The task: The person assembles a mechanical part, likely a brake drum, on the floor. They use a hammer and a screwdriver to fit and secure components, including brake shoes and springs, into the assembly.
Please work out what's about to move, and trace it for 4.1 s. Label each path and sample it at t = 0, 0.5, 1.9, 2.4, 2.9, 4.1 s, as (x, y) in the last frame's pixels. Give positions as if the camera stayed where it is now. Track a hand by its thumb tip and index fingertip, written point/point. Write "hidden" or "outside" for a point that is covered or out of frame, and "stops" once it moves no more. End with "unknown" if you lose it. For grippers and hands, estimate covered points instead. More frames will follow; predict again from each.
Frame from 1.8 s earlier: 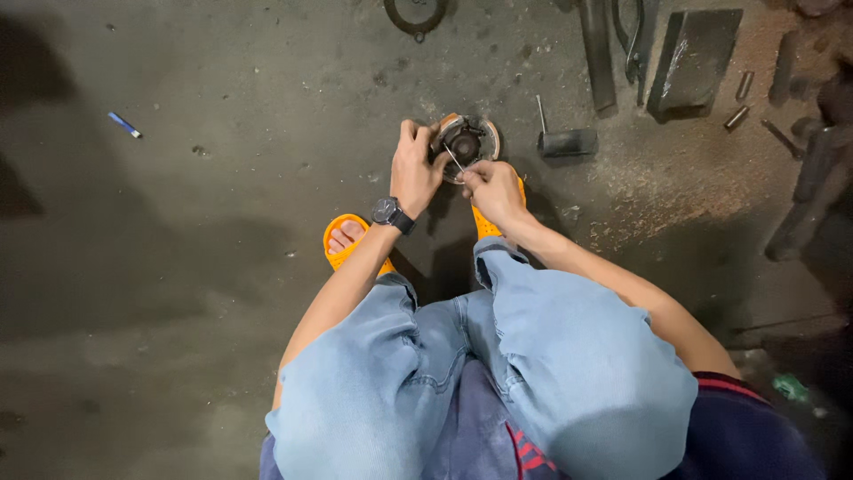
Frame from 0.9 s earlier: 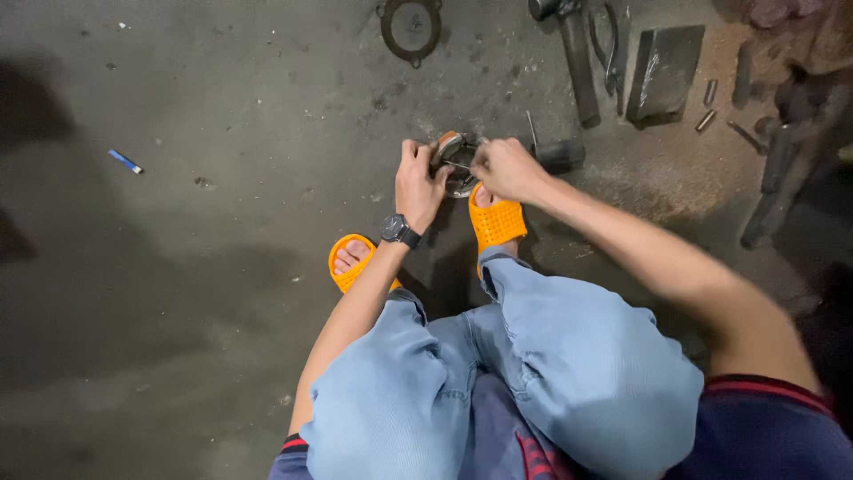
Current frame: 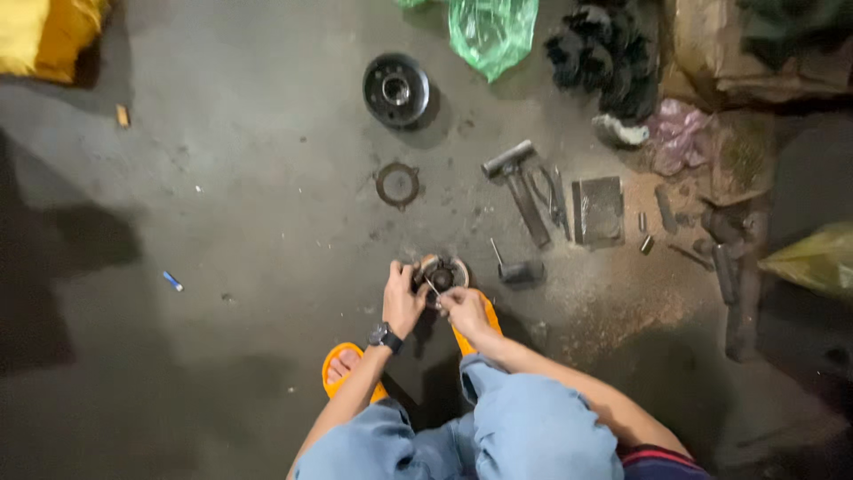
round three-shoe clutch assembly: (441, 280) (434, 285) (413, 261) stops
metal pliers: (550, 197) (550, 197) (560, 228) (442, 269) (451, 268) (457, 261)
thin metal hook rod: (436, 292) hidden (511, 243) stops
left hand: (426, 288)/(417, 273) (425, 282)/(415, 278) (406, 271)/(382, 251) (437, 276)/(397, 236) stops
right hand: (442, 299)/(439, 299) (429, 282)/(435, 284) (537, 236)/(536, 235) (448, 264)/(443, 262) (450, 257)/(440, 256) (449, 251)/(438, 252)

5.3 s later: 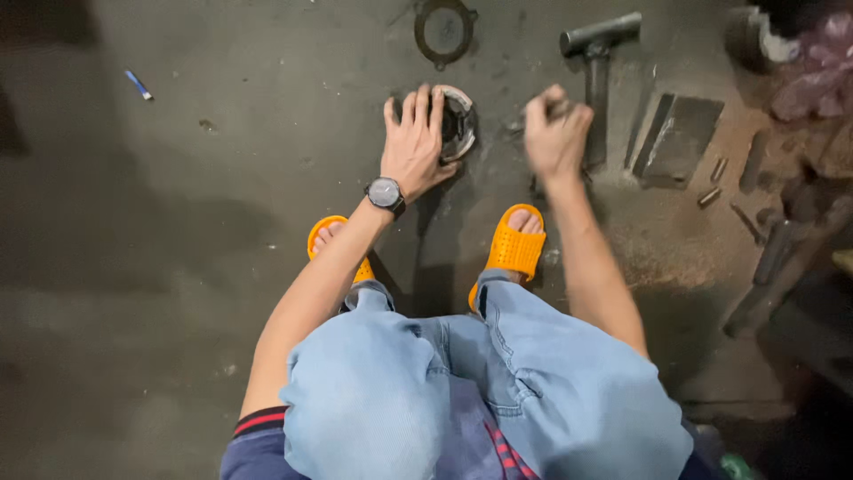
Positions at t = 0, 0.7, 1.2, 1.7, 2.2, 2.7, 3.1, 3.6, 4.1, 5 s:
round three-shoe clutch assembly: (444, 124) (408, 147) (449, 138) stops
dark flat metal ring plate: (444, 31) (441, 38) (519, 77) (451, 136) stops
metal pliers: (546, 116) (551, 89) (551, 89) (551, 89) (551, 89) (551, 89) (551, 89) (554, 95) (583, 135) (462, 140)
left hand: (454, 166)/(438, 97) (426, 176)/(400, 112) (452, 172)/(430, 112) (418, 139)/(410, 130) (427, 135)/(415, 120) (413, 77)/(415, 68) (421, 34)/(439, 29) (423, 35)/(430, 26) (426, 52)/(437, 29) (446, 116)/(445, 115)
right hand: (529, 110)/(539, 135) (459, 26)/(465, 2) (527, 88)/(534, 72) (472, 152)/(476, 151) (463, 155)/(462, 168) (473, 176)/(477, 189) (527, 179)/(527, 189) (548, 120)/(566, 111) (562, 139)/(557, 136) (460, 140)/(465, 173)

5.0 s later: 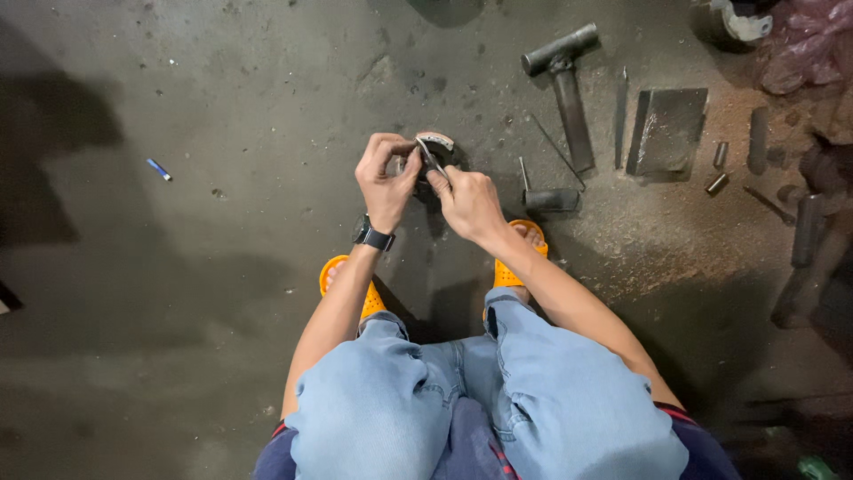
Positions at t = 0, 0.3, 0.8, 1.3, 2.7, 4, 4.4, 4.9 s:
round three-shoe clutch assembly: (426, 164) (426, 164) (426, 164) (439, 161) (448, 156) stops
dark flat metal ring plate: (428, 164) (428, 164) (428, 164) (440, 162) (446, 152) stops
metal pliers: (437, 165) (438, 169) (493, 153) (476, 228) (469, 205) stops
left hand: (416, 147)/(414, 146) (420, 152)/(418, 153) (373, 144)/(368, 141) (431, 202)/(451, 130) (356, 140)/(365, 135) (452, 239)/(455, 250) (441, 186)/(437, 185) (447, 181)/(441, 178)
right hand: (435, 166)/(447, 195) (438, 171)/(449, 199) (480, 165)/(482, 186) (477, 234)/(479, 248) (461, 211)/(475, 224) (461, 213)/(473, 222) stops

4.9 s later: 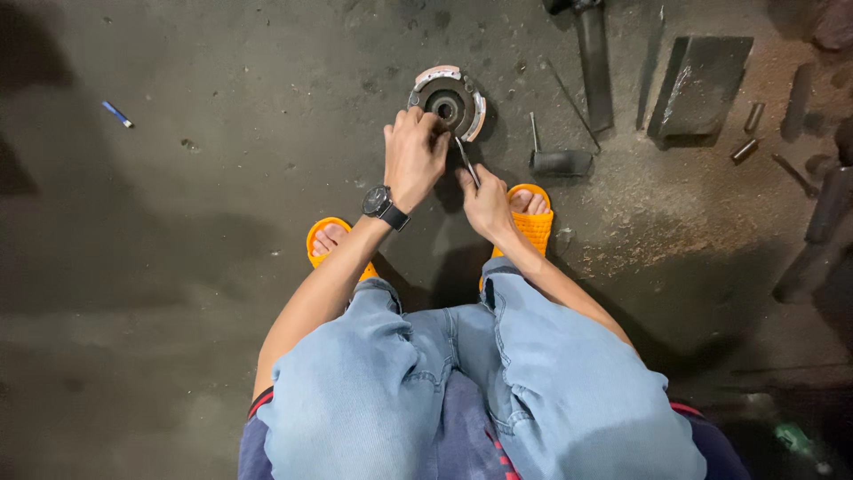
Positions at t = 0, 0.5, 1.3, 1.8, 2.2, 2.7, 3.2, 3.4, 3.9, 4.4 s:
metal pliers: (469, 164) (471, 165) (478, 153) (466, 138) (464, 134) (464, 136) (463, 145) (462, 147) (483, 128) (442, 120)
left hand: (445, 140)/(439, 136) (455, 150)/(444, 137) (423, 144)/(434, 136) (421, 138)/(438, 131) (425, 139)/(439, 130) (425, 141)/(439, 133) (383, 59)/(384, 51) (396, 28)/(406, 14) (422, 50)/(421, 38) (417, 104)/(407, 85)
right hand: (464, 170)/(468, 185) (468, 171)/(469, 183) (470, 150)/(477, 170) (460, 135)/(473, 164) (472, 147)/(482, 152) (472, 141)/(479, 150) (467, 155)/(471, 157) (467, 162)/(474, 166) (484, 148)/(476, 158) (446, 128)/(450, 158)

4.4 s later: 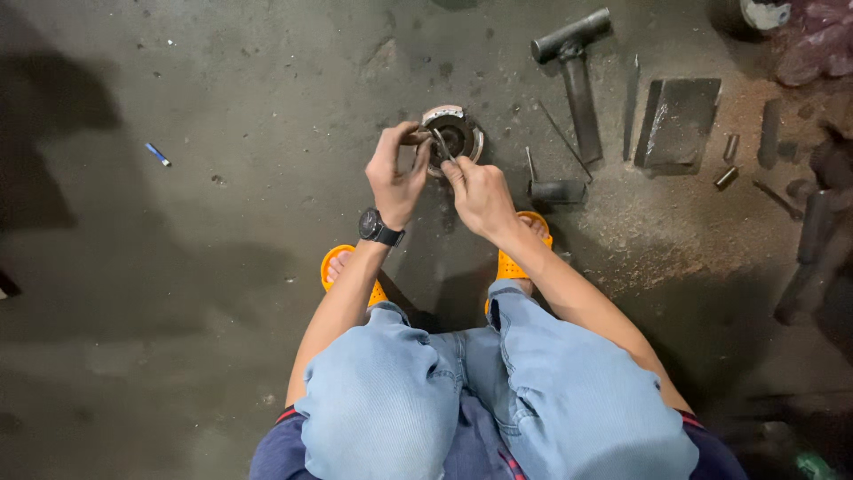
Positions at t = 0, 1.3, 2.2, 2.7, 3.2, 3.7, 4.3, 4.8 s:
metal pliers: (446, 152) (525, 182) (477, 197) (471, 194) (469, 192) (468, 192) (470, 193) (479, 194)
left hand: (425, 138)/(416, 122) (447, 162)/(483, 120) (456, 186)/(459, 105) (356, 129)/(351, 128) (388, 140)/(381, 131) (448, 170)/(445, 168) (450, 176)/(449, 168) (453, 174)/(457, 169)
right hand: (450, 159)/(454, 185) (510, 198)/(495, 205) (470, 207)/(486, 218) (459, 198)/(482, 216) (458, 199)/(475, 215) (459, 201)/(472, 212) (461, 201)/(474, 211) (479, 212)/(485, 213)

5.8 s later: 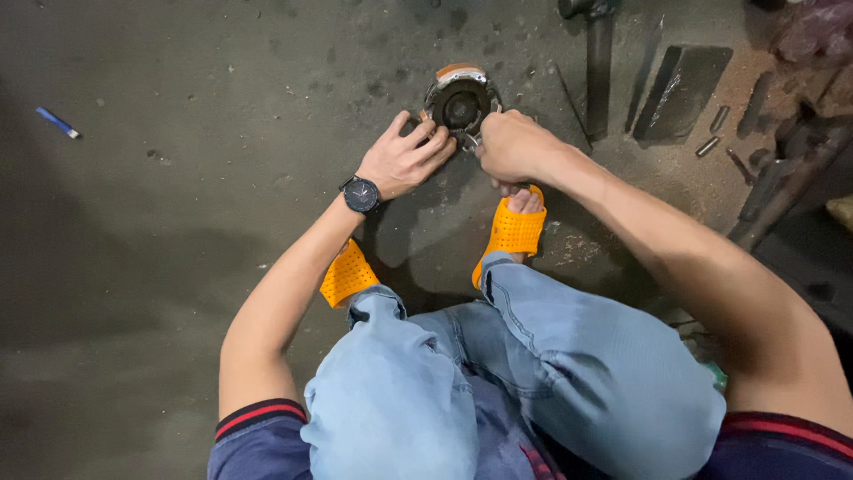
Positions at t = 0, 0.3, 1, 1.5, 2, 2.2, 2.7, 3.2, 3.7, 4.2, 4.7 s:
round three-shoe clutch assembly: (461, 104) (460, 103) (458, 116) (458, 116) (458, 116) (458, 116) (458, 116) (458, 116) (458, 116) (458, 116) (452, 138)
metal pliers: (478, 148) (474, 146) (495, 160) (513, 181) (491, 174) (495, 165) (459, 135) (465, 135) (458, 136) (543, 165) (515, 188)
left hand: (443, 152)/(450, 142) (441, 150)/(449, 142) (375, 87)/(380, 72) (417, 6)/outside outside (404, 14)/(414, 7) (427, 112)/(423, 107) (448, 122)/(448, 119) (447, 126)/(449, 130) (402, 114)/(377, 89) (440, 192)/(481, 99)
right hand: (477, 152)/(490, 180) (482, 157)/(488, 170) (489, 171)/(491, 163) (496, 185)/(499, 182) (487, 186)/(484, 200) (492, 178)/(483, 191) (466, 142)/(461, 172) (465, 146)/(471, 172) (461, 147)/(465, 171) (528, 164)/(518, 183) (509, 193)/(509, 206)

